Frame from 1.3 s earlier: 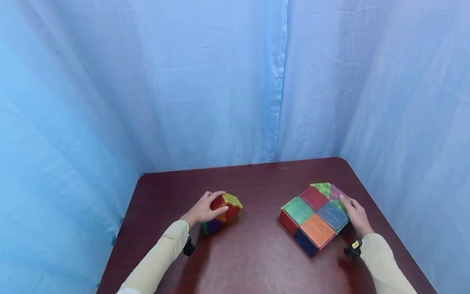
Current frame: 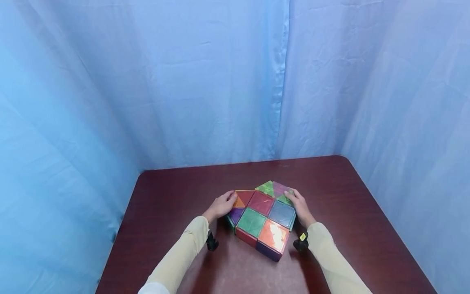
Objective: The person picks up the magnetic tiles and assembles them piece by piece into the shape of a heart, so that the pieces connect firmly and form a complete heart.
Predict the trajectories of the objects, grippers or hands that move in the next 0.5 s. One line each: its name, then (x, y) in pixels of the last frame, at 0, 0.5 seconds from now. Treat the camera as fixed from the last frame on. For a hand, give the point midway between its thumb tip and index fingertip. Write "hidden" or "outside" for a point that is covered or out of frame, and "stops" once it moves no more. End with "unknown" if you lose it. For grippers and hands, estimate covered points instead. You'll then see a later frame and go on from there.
small trapezoid magnetic tile assembly: (238, 206) (226, 205)
large multicolored magnetic tile assembly: (267, 220) (255, 224)
left hand: (239, 193) (224, 208)

